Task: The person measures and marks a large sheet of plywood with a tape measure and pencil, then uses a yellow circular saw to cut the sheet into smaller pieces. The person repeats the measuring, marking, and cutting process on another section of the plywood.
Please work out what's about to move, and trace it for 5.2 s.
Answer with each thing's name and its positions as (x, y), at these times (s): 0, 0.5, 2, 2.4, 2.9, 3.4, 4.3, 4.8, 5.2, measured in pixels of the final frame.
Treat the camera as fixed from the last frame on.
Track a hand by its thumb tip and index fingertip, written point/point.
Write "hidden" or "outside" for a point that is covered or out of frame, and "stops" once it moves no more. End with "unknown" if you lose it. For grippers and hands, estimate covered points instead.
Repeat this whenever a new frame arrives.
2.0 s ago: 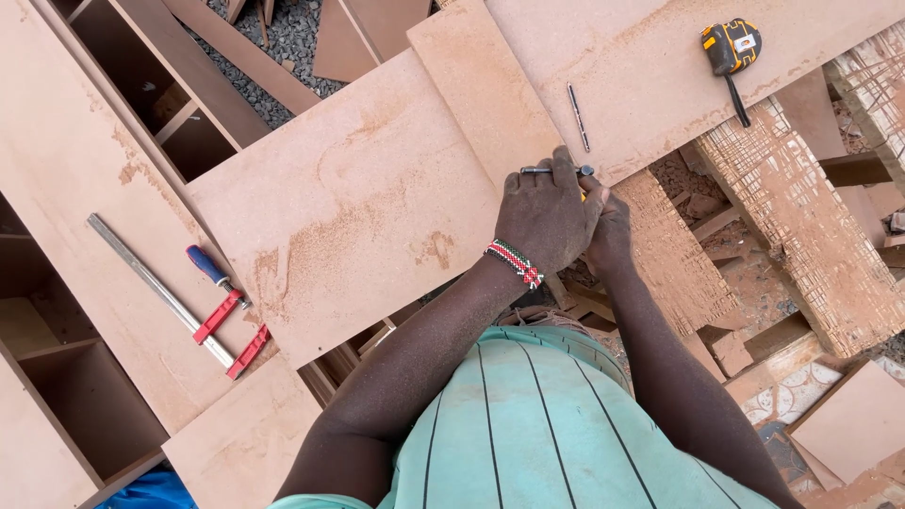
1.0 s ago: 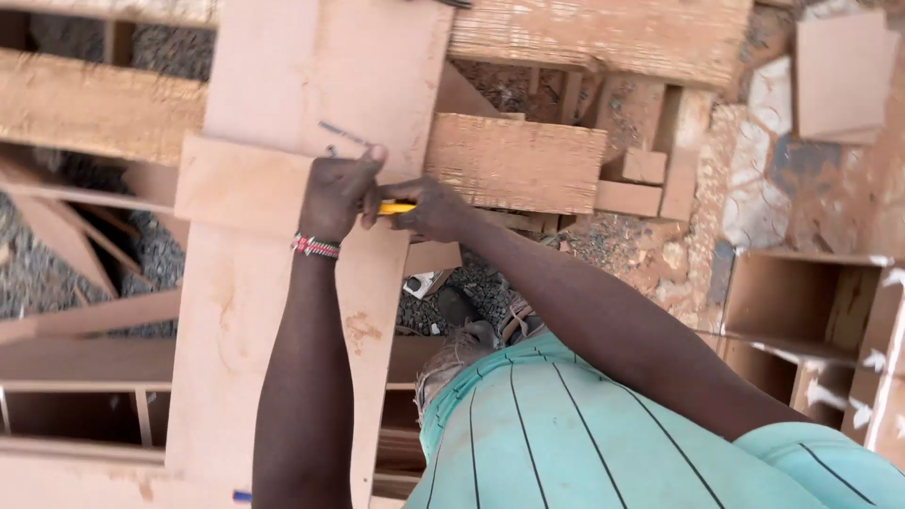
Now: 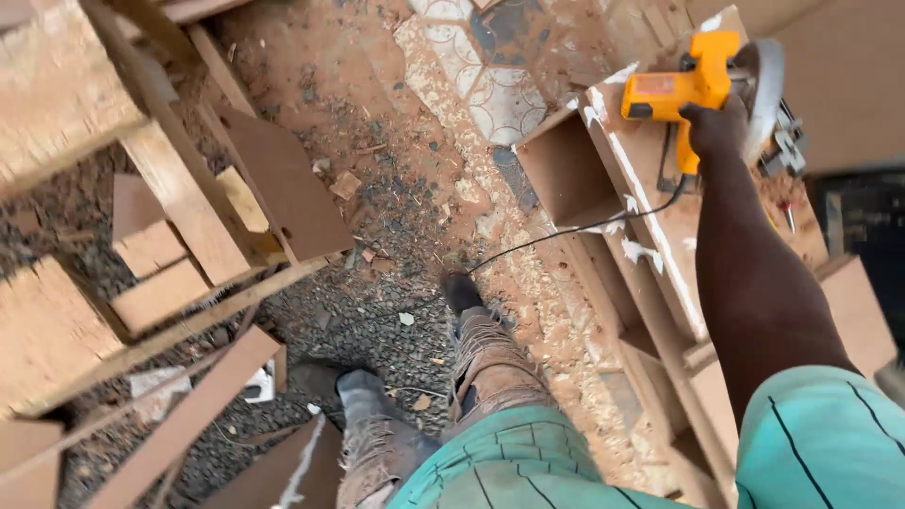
yellow circular saw: (714, 99) (603, 177) outside outside outside outside outside outside outside
right hand: (689, 105)/(714, 102) (643, 171)/(646, 173) outside outside outside outside outside outside outside

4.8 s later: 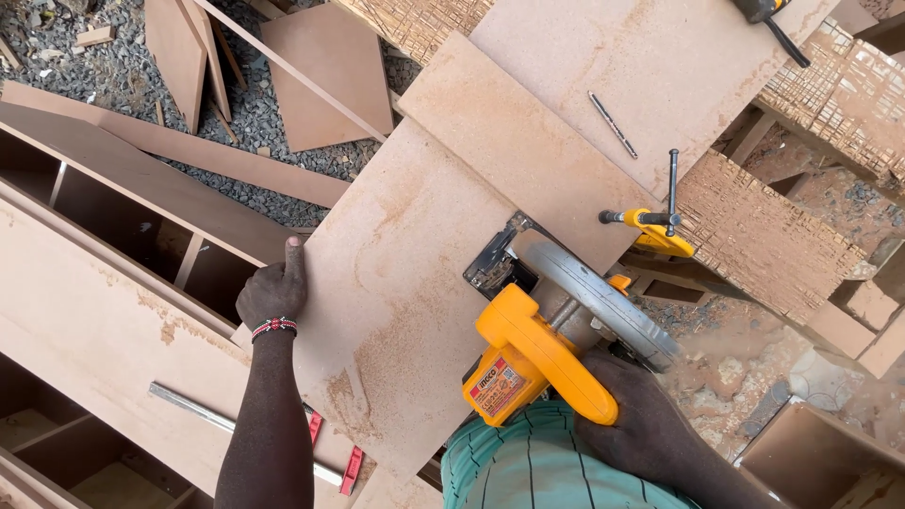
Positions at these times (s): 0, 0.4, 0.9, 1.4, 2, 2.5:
yellow circular saw: (552, 328) (526, 302) (485, 267) (439, 229) (388, 185) (369, 165)
left hand: (294, 240)/(287, 293) (295, 241)/(286, 293) (297, 240)/(295, 295) (297, 239)/(308, 277) (297, 236)/(307, 280) (300, 243)/(301, 279)
right hand: (576, 414)/(569, 396) (548, 383)/(551, 377) (498, 337)/(503, 326) (450, 293)/(450, 264) (390, 241)/(395, 215) (359, 219)/(365, 198)

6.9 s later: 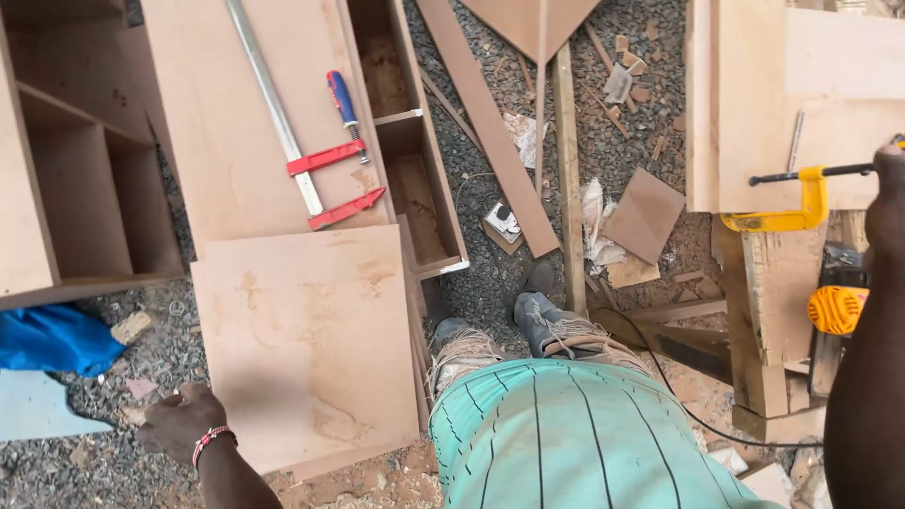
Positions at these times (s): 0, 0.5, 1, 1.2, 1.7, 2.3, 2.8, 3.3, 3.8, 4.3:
yellow C-clamp: hidden (784, 212) (790, 200) (752, 207) (796, 188) (752, 192) (870, 216) outside (885, 290) (886, 268)
pencil: (795, 141) (795, 141) (795, 141) (795, 141) (795, 141) (795, 141) (795, 141) (835, 143) (876, 145) outside
left hand: (188, 384)/(168, 412) (526, 227)/(513, 227) (781, 233)/(770, 183) (765, 224)/(766, 189) (762, 213)/(761, 189) (769, 203)/(761, 187) (903, 188)/(876, 205) (739, 156)/(742, 122) (760, 156)/(756, 137) (894, 134)/(880, 120)

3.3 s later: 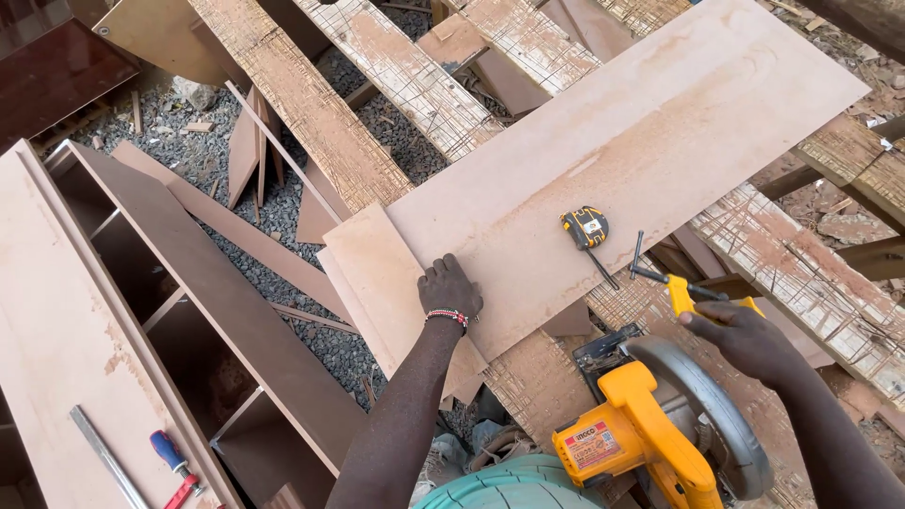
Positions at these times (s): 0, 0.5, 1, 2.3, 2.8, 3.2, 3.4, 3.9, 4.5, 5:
yellow C-clamp: (689, 294) (675, 336) (646, 326) (646, 326) (646, 326) (646, 326) (646, 326) (646, 326) (646, 326) hidden
yellow and black tape measure: (585, 226) (585, 226) (582, 218) (429, 365) (482, 353) (571, 283) (592, 255) (498, 308) (434, 419) (514, 354)
pencil: (495, 266) (530, 245) (566, 222) (423, 337) (469, 327) (560, 263) (584, 235) (484, 283) (422, 414) (501, 338)
narrow wooden guide board: (393, 294) (393, 294) (393, 294) (290, 399) (278, 410) (349, 357) (437, 273) (525, 235) stops
large plywood sheet: (608, 170) (608, 170) (608, 170) (481, 257) (467, 265) (435, 306) stops
left hand: (474, 286)/(450, 265) (486, 279)/(474, 265) (504, 256)/(496, 243) (263, 435)/(294, 435) (281, 426)/(258, 416) (366, 364)/(329, 355) (453, 292)/(413, 277) (455, 301)/(479, 311) outside/(323, 501) outside
right hand: (682, 314)/(692, 333) (677, 351)/(669, 359) (570, 240)/(564, 242) (397, 374)/(415, 363) (446, 358)/(461, 341) (534, 279)/(558, 273) (559, 249)/(579, 248) (477, 334)/(493, 287) (440, 443)/(428, 408) (534, 365)/(518, 334)

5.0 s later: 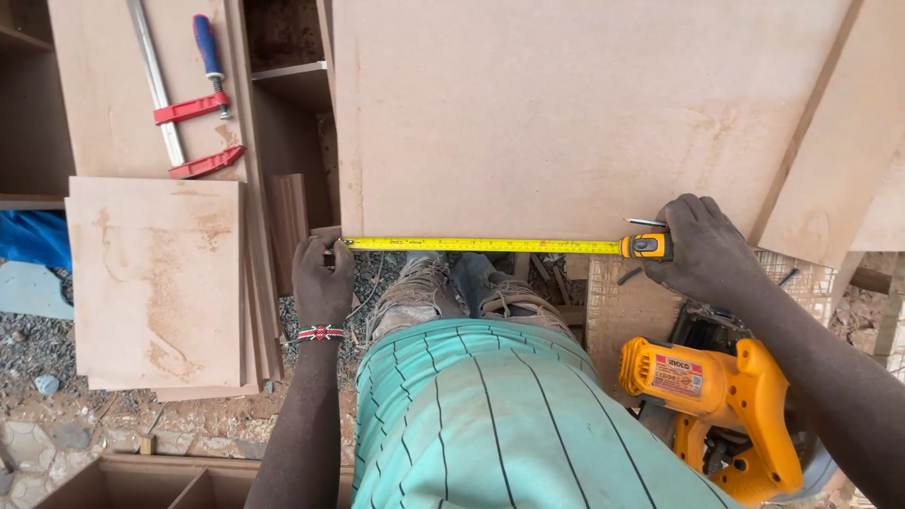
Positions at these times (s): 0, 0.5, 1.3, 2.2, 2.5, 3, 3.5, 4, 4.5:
yellow and black tape measure: (646, 246) (717, 248) hidden hidden (782, 250) stops
pencil: (646, 222) (727, 220) (737, 206) (679, 184) (729, 218) (698, 239) (695, 235) stops
left hand: (339, 245)/(343, 233) (452, 228)/(438, 196) (696, 309)/(722, 260) (694, 307)/(719, 264) (694, 308)/(719, 267) (693, 314)/(704, 282) (696, 312)/(705, 282) stops
right hand: (650, 268)/(665, 232) (711, 269)/(744, 232) (726, 202)/(696, 218) (694, 200)/(678, 176) (680, 213)/(679, 219) (662, 239)/(659, 230) stops

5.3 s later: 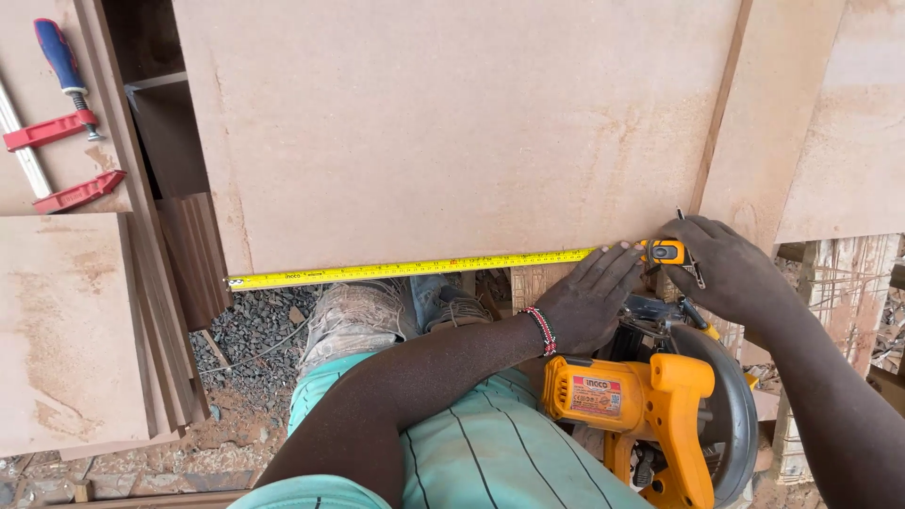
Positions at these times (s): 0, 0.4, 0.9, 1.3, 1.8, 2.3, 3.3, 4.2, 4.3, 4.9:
yellow and black tape measure: (666, 253) (661, 151) outside outside outside outside outside outside outside (875, 110)
pencil: (692, 254) (696, 164) (733, 9) outside outside outside outside outside outside outside
left hand: (624, 311)/(642, 263) (533, 167)/(501, 96) (493, 36)/outside (617, 66)/outside (681, 63)/outside (672, 78)/(652, 12) (674, 79)/(654, 17) (679, 70)/outside (680, 70)/outside (574, 166)/(560, 95)
right hand: (668, 273)/(659, 229) (664, 172)/(662, 138) (687, 23)/outside (691, 19)/outside outside outside outside outside outside outside/(896, 97)

